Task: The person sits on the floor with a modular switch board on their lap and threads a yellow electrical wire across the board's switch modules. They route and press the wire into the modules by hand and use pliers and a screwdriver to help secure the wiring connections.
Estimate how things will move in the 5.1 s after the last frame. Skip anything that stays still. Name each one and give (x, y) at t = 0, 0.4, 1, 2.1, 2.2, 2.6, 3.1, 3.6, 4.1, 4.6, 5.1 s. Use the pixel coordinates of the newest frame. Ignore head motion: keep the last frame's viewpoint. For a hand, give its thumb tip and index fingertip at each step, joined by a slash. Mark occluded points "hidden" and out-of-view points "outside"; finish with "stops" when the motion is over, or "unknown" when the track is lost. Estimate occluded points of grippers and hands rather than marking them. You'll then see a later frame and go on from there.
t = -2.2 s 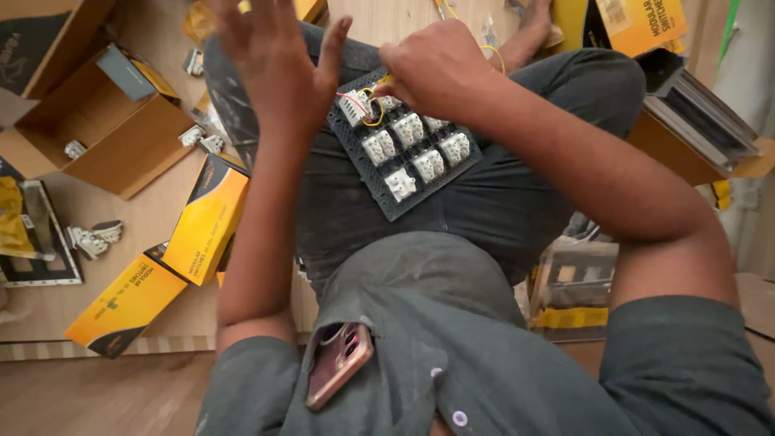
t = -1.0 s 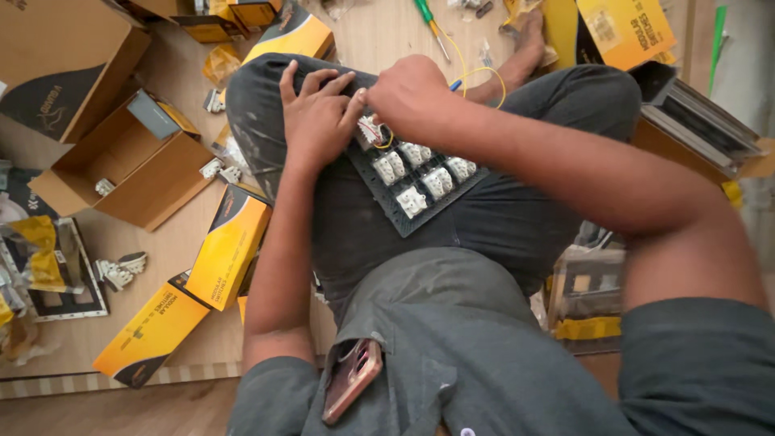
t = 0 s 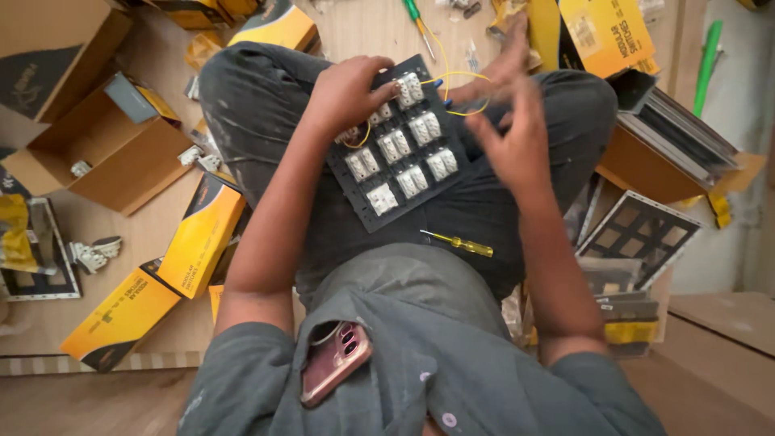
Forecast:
dark modular switch board: (395, 143) (401, 142) (402, 153) (405, 148) stops
yellow electrical wire: (466, 75) (490, 133) (390, 244) (409, 157) (413, 159) (402, 143) (403, 145) (404, 145) (404, 143) (389, 128) (374, 136)
left hand: (407, 82)/(398, 60) (400, 83)/(394, 62) (411, 155)/(403, 156) (390, 186)/(379, 161) (392, 185)/(386, 167) (360, 158)/(354, 156) (357, 157)/(356, 152) (361, 162)/(352, 153) (349, 160)/(339, 161) (349, 160)/(338, 159) (355, 151)/(345, 150)
right hand: (465, 126)/(491, 93) (549, 188)/(541, 208) (420, 265)/(409, 244) (455, 136)/(456, 126) (455, 136)/(457, 127) (455, 134)/(458, 128) (456, 135)/(461, 128) (455, 136)/(459, 129) (458, 136)/(461, 128) (475, 155)/(478, 126) (509, 224)/(531, 214)

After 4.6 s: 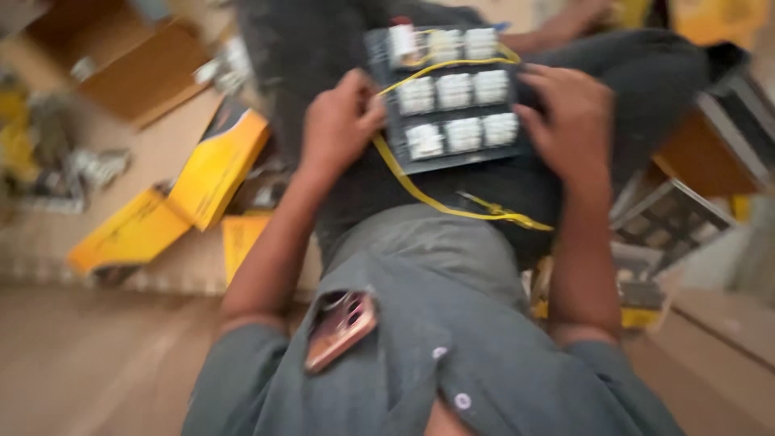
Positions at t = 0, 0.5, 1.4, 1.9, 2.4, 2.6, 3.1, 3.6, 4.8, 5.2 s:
yellow electrical wire: (436, 65) (435, 66) (447, 63) (448, 82) (446, 79) (448, 75) (444, 70) (468, 71) (528, 95) (532, 99)
blue-handled pliers: (503, 29) (503, 29) (503, 29) (503, 29) (540, 24) (554, 23) (699, 83) hidden (481, 160) (481, 167)
left hand: (381, 98)/(368, 95) (389, 88)/(378, 86) (399, 81)/(392, 83) (378, 107)/(373, 108) (382, 104)/(377, 104) (382, 100)/(377, 102) (384, 92)/(377, 94) (409, 86)/(405, 81) (461, 143)/(443, 139) (460, 149)/(442, 144)
right hand: (520, 113)/(531, 80) (532, 195)/(555, 188) (516, 231)/(526, 199) (751, 81)/(767, 53) unknown

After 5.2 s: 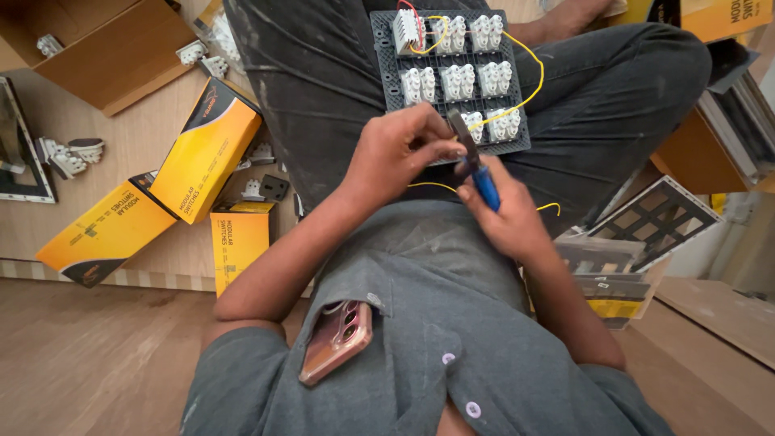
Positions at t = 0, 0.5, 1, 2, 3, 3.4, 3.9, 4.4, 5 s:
yellow electrical wire: (530, 97) (494, 91) (511, 92) (464, 62) (453, 74) (453, 77) stops
yellow wire offcut: hidden (431, 186) (497, 195) stops
blue-handled pliers: (476, 163) (493, 193) (493, 172) stops
left hand: (457, 147)/(438, 140) (397, 110)/(391, 90) (478, 150)/(468, 129) (423, 102)/(416, 69) (410, 90)/(413, 79) (414, 83)/(409, 79) (410, 84)/(406, 78) (404, 79)/(403, 78) (406, 84)/(402, 83)
right hand: (463, 188)/(467, 166) (490, 213)/(500, 180) (516, 142)/(511, 110) (505, 72)/(506, 62) (488, 86)/(488, 78) (499, 85)/(500, 79) (510, 82)/(515, 79) stops

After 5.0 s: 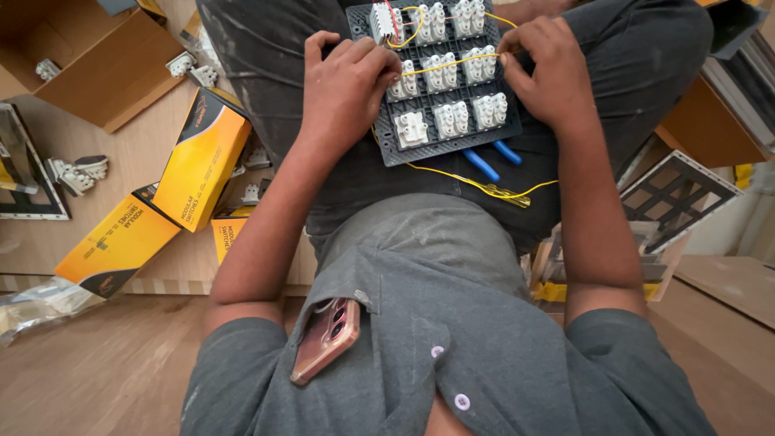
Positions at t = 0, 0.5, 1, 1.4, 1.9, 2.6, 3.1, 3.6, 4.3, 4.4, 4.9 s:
yellow electrical wire: (448, 64) (449, 65) (450, 66) (451, 63) (527, 10) (527, 9) (538, 25) (536, 22) (529, 24) (533, 22) outside
blue-handled pliers: (489, 157) (489, 157) (489, 157) (489, 157) (489, 157) (489, 157) (489, 157) (489, 158) (542, 185) (545, 185) (559, 17)
left hand: (395, 73)/(390, 71) (395, 72)/(392, 71) (395, 74)/(392, 72) (396, 68)/(393, 66) (521, 17)/outside (531, 14)/outside (512, 37)/(504, 32) (508, 38)/(498, 35) (512, 35)/(504, 29) (516, 30)/(509, 25) outside
right hand: (508, 59)/(512, 55) (509, 61)/(514, 57) (508, 63)/(512, 58) (508, 59)/(516, 56) (534, 21)/(531, 13) (522, 23)/(526, 13) (514, 82)/(526, 61) (476, 168)/(513, 146) (551, 212)/(573, 168) (559, 206)/(579, 171) (550, 57)/(554, 59)

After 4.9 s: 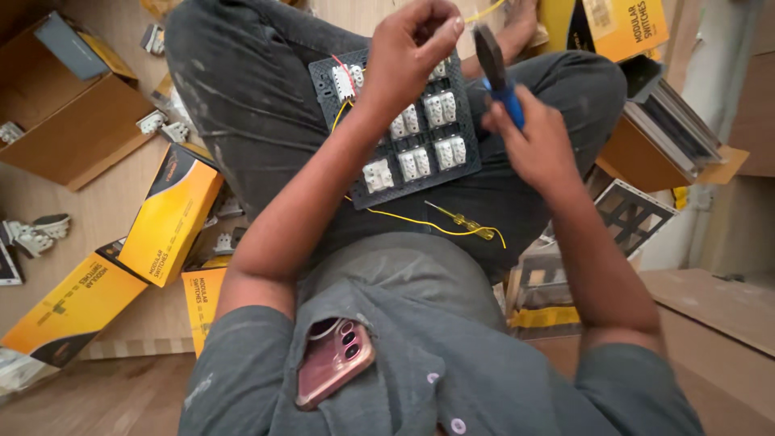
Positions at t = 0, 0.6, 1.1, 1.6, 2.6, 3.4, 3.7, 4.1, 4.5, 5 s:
yellow electrical wire: (477, 16) (448, 2) (448, 19) hidden hidden (429, 18) hidden hidden hidden (416, 44)
blue-handled pliers: (498, 80) (479, 52) (471, 59) (469, 58) (456, 50) (453, 41) (446, 57) (441, 63) (437, 54) (440, 68)
left hand: (457, 22)/(455, 27) (438, 12)/(441, 15) (444, 21)/(443, 21) (447, 14)/(456, 31) (459, 36)/(421, 39) (457, 41)/(426, 36) (452, 57)/(426, 45) (443, 51)/(412, 48) (444, 47)/(412, 57) (447, 82)/(413, 79)
right hand: (496, 109)/(500, 110) (473, 78)/(485, 63) (467, 78)/(477, 49) (467, 67)/(476, 37) (441, 39)/(457, 10) (435, 37)/(436, 25) (443, 58)/(441, 32) (424, 45)/outside (427, 31)/outside (442, 67)/(442, 46)

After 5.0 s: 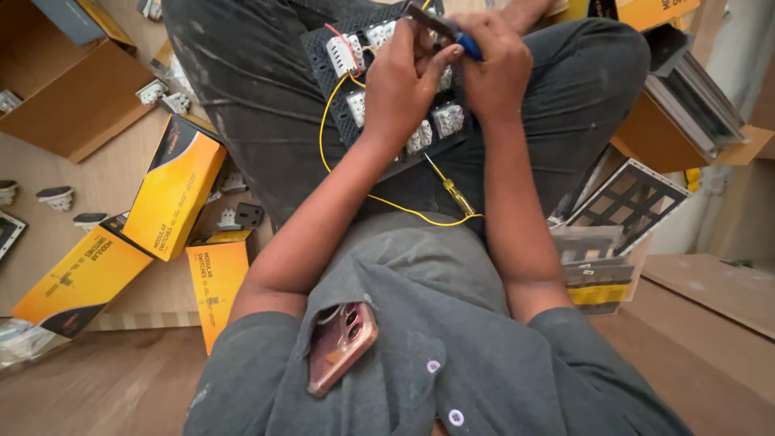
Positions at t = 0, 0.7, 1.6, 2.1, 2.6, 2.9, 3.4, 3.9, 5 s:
yellow electrical wire: (425, 6) (425, 21) (424, 38) hidden hidden hidden (486, 47) (464, 43) (430, 59)
blue-handled pliers: (451, 33) (459, 29) (453, 48) (517, 39) (592, 27) (484, 67) (464, 82) (445, 80) (430, 93)
left hand: (458, 49)/(421, 45) (439, 37)/(421, 39) (436, 35)/(409, 46) (446, 38)/(425, 50) (437, 31)/(434, 29) (426, 19)/(436, 12) (432, 63)/(427, 67) (450, 101)/(417, 81) (442, 112)/(406, 105)
right hand: (452, 33)/(453, 9) (438, 26)/(451, 6) (441, 38)/(450, 23) unknown

